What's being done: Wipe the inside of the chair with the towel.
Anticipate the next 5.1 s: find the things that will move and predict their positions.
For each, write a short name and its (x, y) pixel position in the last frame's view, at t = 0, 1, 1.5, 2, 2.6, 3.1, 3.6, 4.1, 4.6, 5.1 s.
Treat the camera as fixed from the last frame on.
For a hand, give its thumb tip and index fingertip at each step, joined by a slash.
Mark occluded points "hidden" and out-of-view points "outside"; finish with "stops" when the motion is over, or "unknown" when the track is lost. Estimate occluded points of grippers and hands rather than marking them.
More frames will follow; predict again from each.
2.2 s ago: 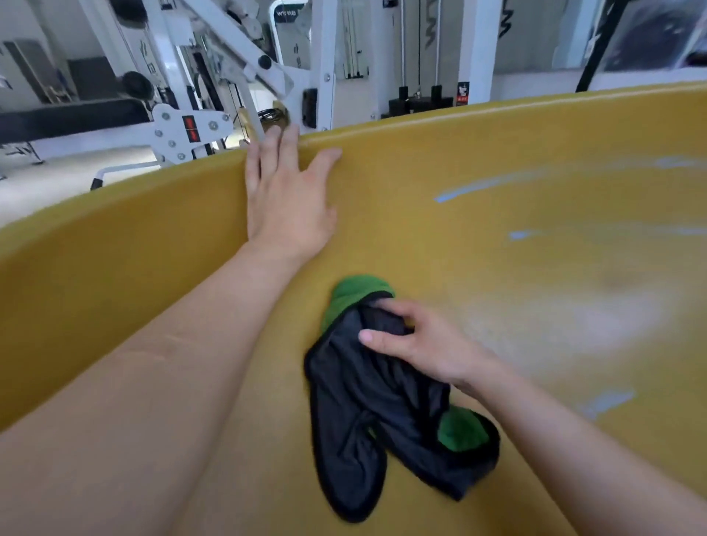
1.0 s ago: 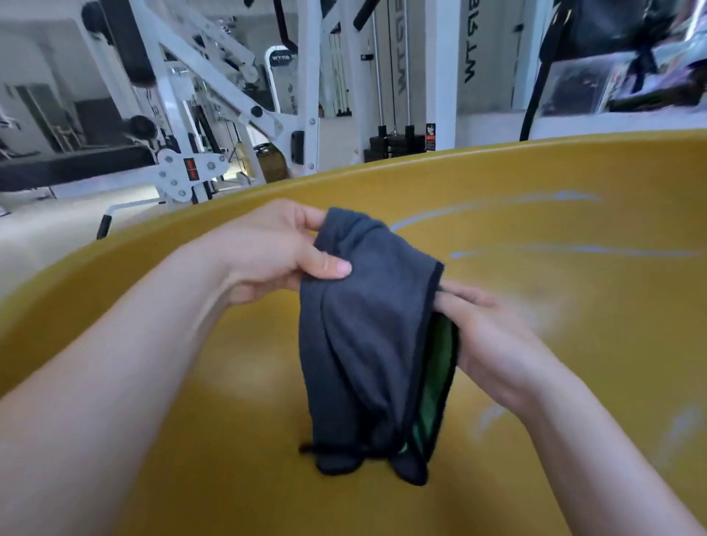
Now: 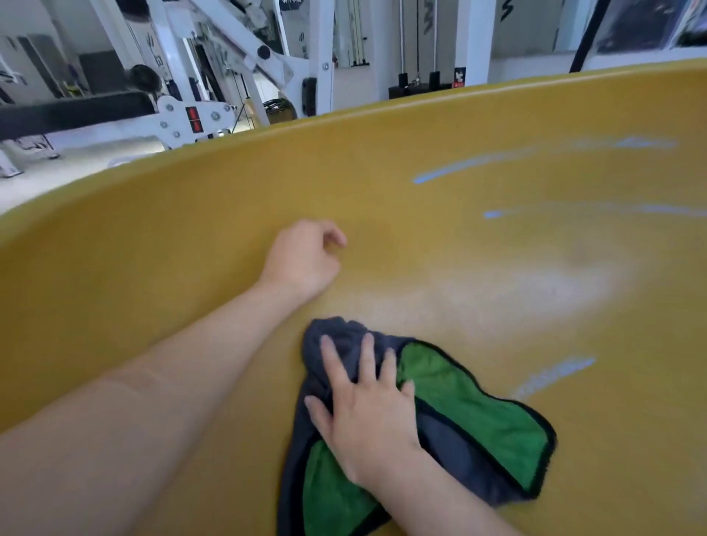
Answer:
grey and green towel: (414, 431) (357, 222) (433, 179) (438, 177) (383, 296) (382, 323) (385, 363) (379, 390) (470, 428) (490, 483)
left hand: (322, 254)/(344, 246) (283, 139)/(288, 111) (287, 138)/(288, 114) (357, 139)/(356, 92) (368, 143)/(372, 97) (371, 140)/(371, 97) (378, 148)/(371, 94) (381, 175)/(375, 100) (397, 298)/(410, 269) (397, 299)/(422, 279)
right hand: (303, 390)/(321, 327) (352, 164)/(348, 117) (446, 102)/(464, 62) (455, 114)/(475, 76) (374, 266)/(364, 231) (367, 300)/(348, 271) (358, 368)/(345, 327) (349, 364)/(340, 329) (445, 391)/(433, 340) (464, 432)/(440, 379)

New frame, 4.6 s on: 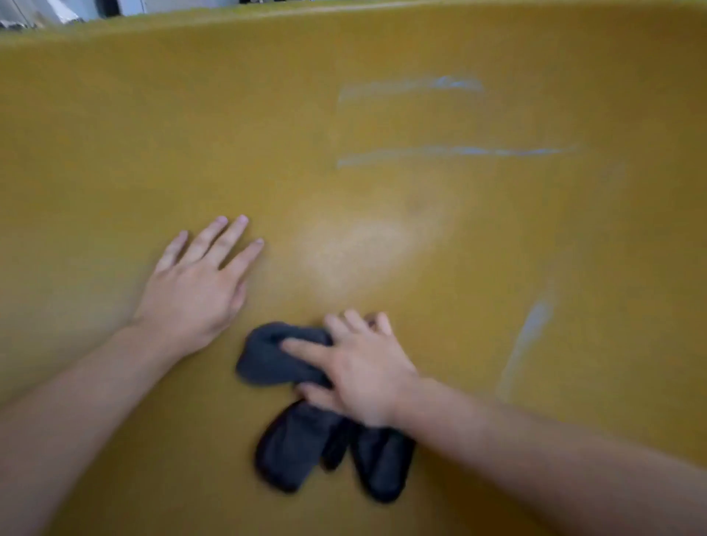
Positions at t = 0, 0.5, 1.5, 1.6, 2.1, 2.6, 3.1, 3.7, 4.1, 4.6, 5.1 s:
grey and green towel: (326, 409) (347, 459) (495, 485) (609, 421) (674, 402) (635, 426) (544, 409) (417, 433) (382, 396) (410, 346) (388, 321)
left hand: (242, 281)/(254, 244) (240, 282)/(269, 253) (303, 358)/(301, 322) (319, 375)/(312, 330) (339, 403)/(331, 331) (340, 407)/(334, 333) (346, 411)/(341, 343) (362, 395)/(364, 347) (367, 370)/(376, 318) (345, 419)/(331, 391) (350, 410)/(338, 400)
right hand: (298, 377)/(282, 324) (320, 415)/(292, 366) (490, 467)/(458, 404) (571, 415)/(549, 361) (636, 384)/(629, 337) (599, 419)/(592, 375) (520, 396)/(534, 379) (397, 430)/(399, 388) (339, 419)/(348, 357) (397, 333)/(398, 305) (383, 298)/(376, 272)

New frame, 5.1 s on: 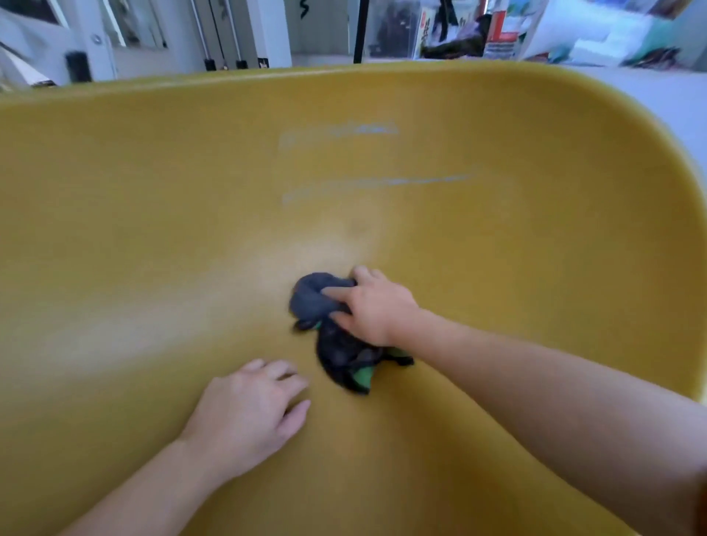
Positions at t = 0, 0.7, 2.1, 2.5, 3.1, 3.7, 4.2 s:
grey and green towel: (342, 329) (297, 338) (280, 261) (311, 290) (294, 180) (348, 195) (397, 218)
left hand: (306, 410)/(297, 406) (309, 313)/(313, 273) (299, 228)/(325, 208) (340, 262)/(365, 244) (305, 152)/(331, 103) (366, 183)/(367, 127) (416, 207)/(432, 169)
right hand: (335, 308)/(330, 286) (400, 304)/(391, 281) (411, 316)/(404, 286) (411, 312)/(406, 285) (411, 312)/(412, 293) (452, 276)/(460, 249) (433, 303)/(429, 280)

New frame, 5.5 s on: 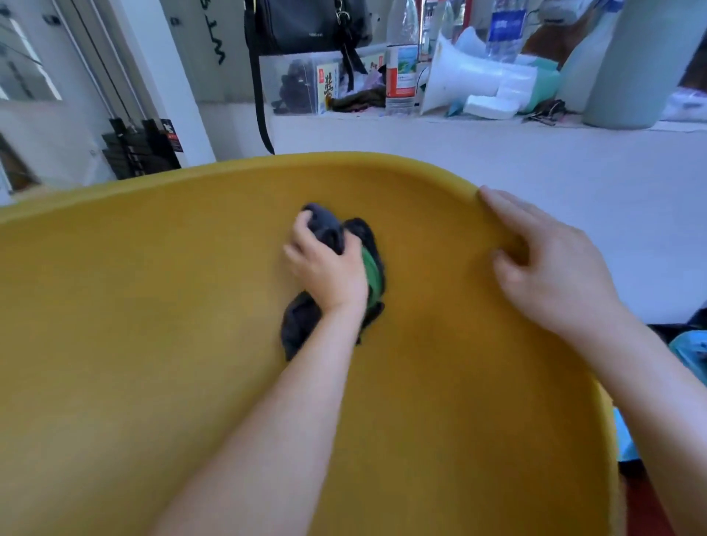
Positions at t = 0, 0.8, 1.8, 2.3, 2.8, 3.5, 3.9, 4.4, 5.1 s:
grey and green towel: (337, 279) (481, 372) (399, 390) outside outside outside (243, 433) outside outside
left hand: (349, 233)/(316, 211) (554, 356)/(561, 300) (443, 355)/(439, 310) (387, 535)/(395, 497) (279, 444)/(285, 468) outside (122, 409)/(164, 365) outside outside
right hand: (500, 252)/(480, 182) (534, 234)/(498, 202) (528, 279)/(524, 251) (415, 493)/(419, 463) (406, 438)/(405, 436) (302, 511)/(292, 494) (135, 131)/(96, 114) outside outside/(396, 526)

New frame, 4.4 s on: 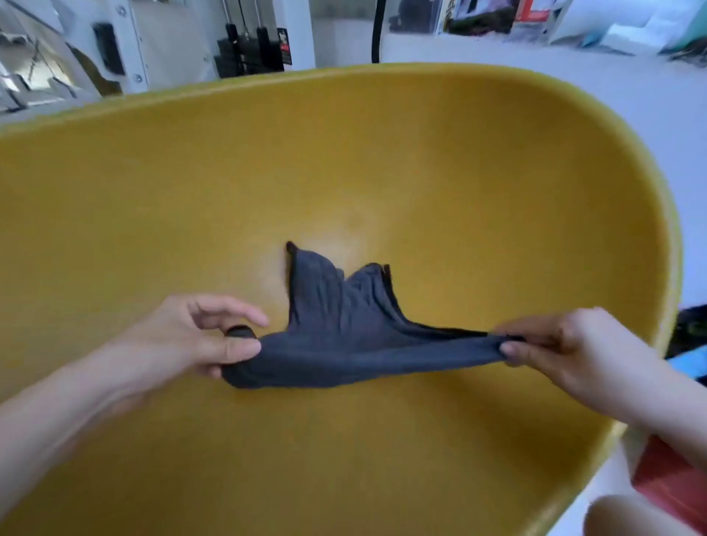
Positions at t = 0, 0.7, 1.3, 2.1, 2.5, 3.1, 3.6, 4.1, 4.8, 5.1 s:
grey and green towel: (353, 337) (371, 353) (502, 453) (548, 372) (566, 230) (561, 378) (595, 240) (560, 144) (495, 117) (514, 126)
left hand: (268, 365)/(269, 329) (255, 353)/(249, 360) (417, 424)/(434, 391) (456, 428)/(459, 410) (457, 437)/(467, 409) (647, 416)/(656, 398) (685, 225)/(637, 224) (610, 65)/(567, 94) (511, 36)/(489, 72) (541, 50)/(526, 80)
right hand: (495, 339)/(495, 358) (483, 364)/(478, 360) (509, 440)/(513, 444) (564, 370)/(582, 335) (594, 203)/(608, 175) outside (614, 310)/(616, 302) (598, 304)/(613, 300) (610, 145)/(621, 157) (675, 170)/(682, 202)

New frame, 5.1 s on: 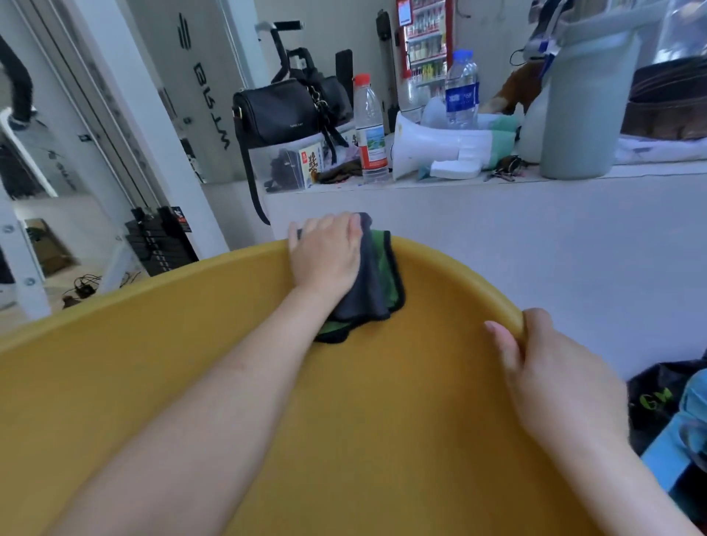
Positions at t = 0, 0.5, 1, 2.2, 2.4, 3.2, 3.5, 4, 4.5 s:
grey and green towel: (359, 279) (292, 290) (301, 288) (135, 345) (4, 410) outside outside outside outside
left hand: (347, 218)/(350, 241) (271, 238)/(272, 238) (267, 242)/(268, 233) (106, 298)/(104, 280) outside outside outside outside outside
right hand: (490, 323)/(521, 342) (420, 250)/(429, 243) (380, 263)/(388, 232) (236, 291)/(244, 244) (236, 289)/(246, 244) (61, 351)/(41, 300) (70, 343)/(25, 307) (35, 369)/outside outside

